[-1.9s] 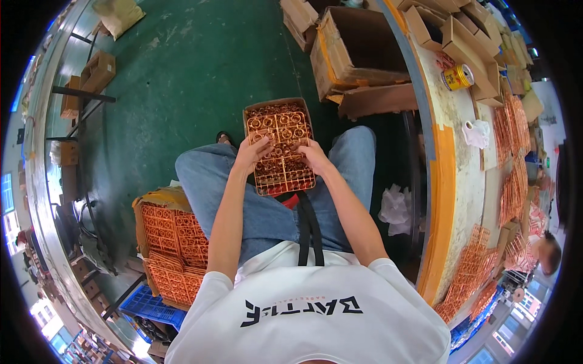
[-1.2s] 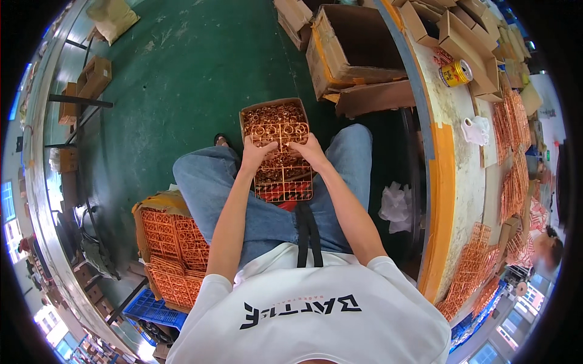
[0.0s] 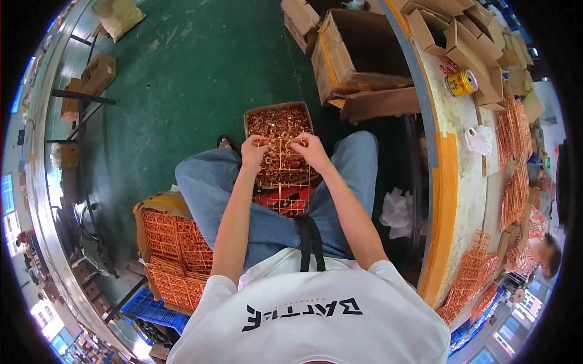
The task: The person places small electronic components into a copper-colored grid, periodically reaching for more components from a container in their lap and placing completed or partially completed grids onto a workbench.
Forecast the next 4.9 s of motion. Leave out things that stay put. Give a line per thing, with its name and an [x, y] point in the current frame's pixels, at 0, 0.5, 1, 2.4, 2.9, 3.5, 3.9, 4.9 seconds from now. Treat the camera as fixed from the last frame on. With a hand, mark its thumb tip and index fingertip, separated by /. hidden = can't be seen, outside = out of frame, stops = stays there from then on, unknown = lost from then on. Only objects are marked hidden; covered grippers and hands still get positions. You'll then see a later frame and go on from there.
copper-colored plastic ring grid: [280, 176] [280, 178] [289, 167] hidden hidden hidden hidden hidden
copper-colored plastic ring grid: hidden hidden hidden [482, 248] [402, 199] [282, 158] [287, 157] [277, 146]
left hand: [272, 145]/[268, 139] [271, 147]/[267, 145] [264, 131]/[269, 131] [440, 245]/[441, 245] [395, 181]/[390, 166] [271, 145]/[267, 142] [271, 144]/[272, 140] [274, 143]/[264, 138]
right hand: [293, 142]/[295, 144] [290, 145]/[296, 144] [306, 140]/[302, 136] [485, 261]/[486, 264] [423, 204]/[422, 189] [294, 137]/[297, 137] [295, 143]/[293, 141] [294, 143]/[295, 141]

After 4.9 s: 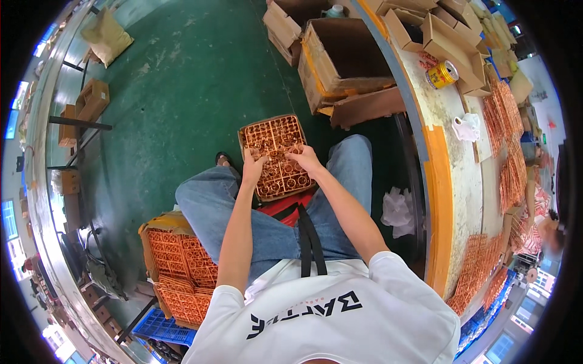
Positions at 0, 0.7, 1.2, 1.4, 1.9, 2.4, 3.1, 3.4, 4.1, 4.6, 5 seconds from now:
copper-colored plastic ring grid: [277, 158] [282, 158] [281, 152] [282, 154] [285, 148] [283, 151] [286, 141] [285, 142] [278, 138] [290, 143] [290, 141]
left hand: [275, 155]/[264, 152] [267, 158]/[265, 156] [266, 149]/[266, 147] [271, 155]/[270, 156] [279, 155]/[271, 156] [270, 158]/[264, 157] [277, 165]/[276, 159] [271, 161]/[265, 159] [267, 168]/[263, 160] [266, 154]/[274, 155] [267, 152]/[267, 157]
right hand: [293, 154]/[294, 152] [294, 151]/[295, 152] [297, 152]/[295, 151] [295, 160]/[293, 155] [295, 154]/[300, 152] [296, 159]/[298, 152] [296, 160]/[294, 155] [289, 158]/[297, 154] [283, 167]/[282, 165] [288, 153]/[287, 152] [294, 144]/[289, 145]

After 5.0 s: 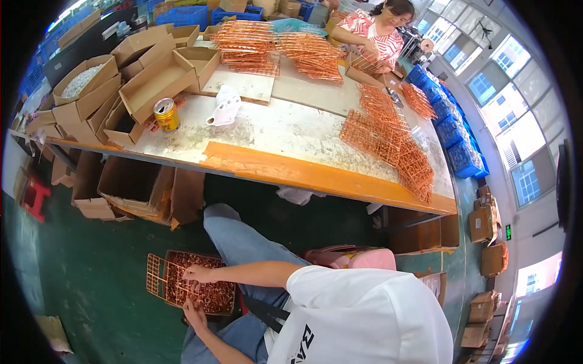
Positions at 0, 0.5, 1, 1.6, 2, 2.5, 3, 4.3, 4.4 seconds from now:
copper-colored plastic ring grid: [178, 282] [167, 292] [246, 43] hidden hidden hidden hidden hidden hidden
copper-colored plastic ring grid: [370, 137] [370, 137] [370, 137] [370, 137] [365, 135] [333, 132] [289, 129] [171, 292] [171, 294]
left hand: [184, 301]/[188, 302] [171, 314]/[182, 302] [180, 319]/[183, 302] [272, 212]/[273, 212] [368, 161]/[344, 161] [333, 151]/[318, 146] [286, 173]/[262, 156] [182, 308]/[182, 308] [181, 308]/[182, 308]
right hand: [183, 278]/[183, 281] [175, 287]/[177, 290] [283, 100]/[276, 109] [371, 118]/[376, 107] [375, 137]/[385, 124] [347, 133]/[357, 121] [319, 151]/[309, 123] [194, 285]/[188, 280] [195, 284]/[189, 280]

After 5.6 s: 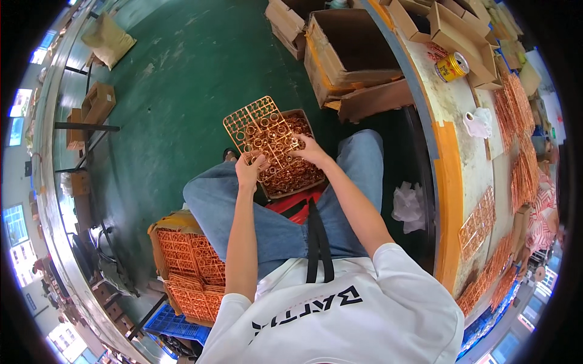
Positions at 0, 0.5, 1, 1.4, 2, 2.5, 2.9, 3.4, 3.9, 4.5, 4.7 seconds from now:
copper-colored plastic ring grid: [263, 139] [265, 145] [280, 146] [275, 147] [271, 145] [271, 150] [282, 149] [272, 163] [281, 165] stops
right hand: [296, 149]/[297, 137] [279, 155]/[280, 145] [292, 149]/[295, 144] [283, 150]/[288, 147] [283, 157]/[283, 152] [286, 147]/[285, 144] [291, 151]/[301, 146] [291, 150]/[291, 147] [297, 161]/[295, 157] [295, 147]/[293, 146] [291, 152]/[293, 151]

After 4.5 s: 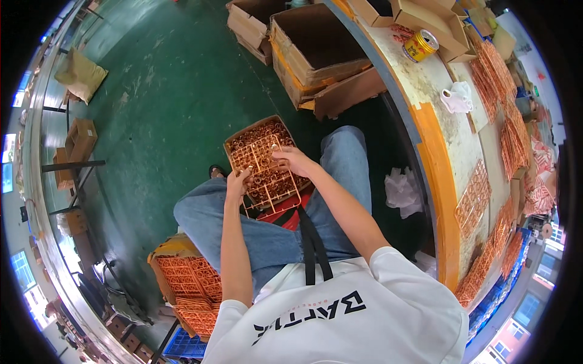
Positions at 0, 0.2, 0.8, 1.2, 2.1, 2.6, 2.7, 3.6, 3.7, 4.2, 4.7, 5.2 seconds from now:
copper-colored plastic ring grid: hidden hidden hidden hidden [486, 280] [461, 266] [467, 267] [253, 146] [245, 155] [262, 142] [254, 147] [253, 150]
left hand: [247, 169]/[246, 169] [253, 166]/[249, 164] [248, 168]/[249, 165] [241, 163]/[247, 158] [449, 171]/[446, 157] [437, 228]/[436, 227] [449, 260]/[450, 261] [267, 195]/[259, 182] [246, 189]/[241, 180] [262, 171]/[255, 165] [243, 167]/[242, 161] [251, 171]/[242, 169]
right hand: [275, 156]/[273, 155] [272, 162]/[273, 160] [273, 160]/[269, 162] [271, 161]/[267, 158] [497, 234]/[500, 226] [472, 270]/[471, 277] [478, 273]/[478, 282] [298, 169]/[291, 163] [280, 172]/[273, 165] [281, 162]/[285, 154] [279, 162]/[279, 151] [274, 161]/[274, 159]

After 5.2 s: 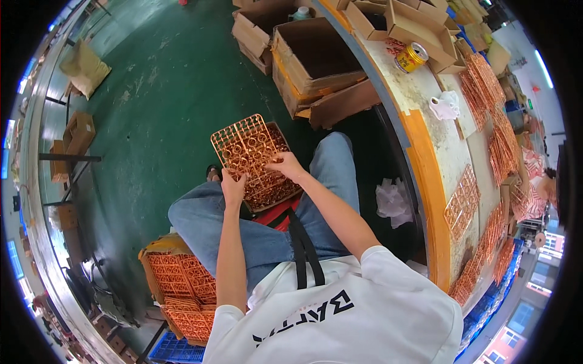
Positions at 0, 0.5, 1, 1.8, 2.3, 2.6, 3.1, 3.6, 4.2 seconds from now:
copper-colored plastic ring grid: [248, 153] [251, 162] [255, 164] [258, 164] [259, 169] [260, 169] [261, 168] [259, 176] [263, 181]
right hand: [267, 165]/[268, 163] [267, 170]/[265, 167] [267, 177]/[263, 174] [264, 167]/[266, 164] [267, 158]/[267, 158] [263, 169]/[262, 169] [271, 166]/[264, 169] [270, 165]/[265, 161] [264, 165]/[266, 157]

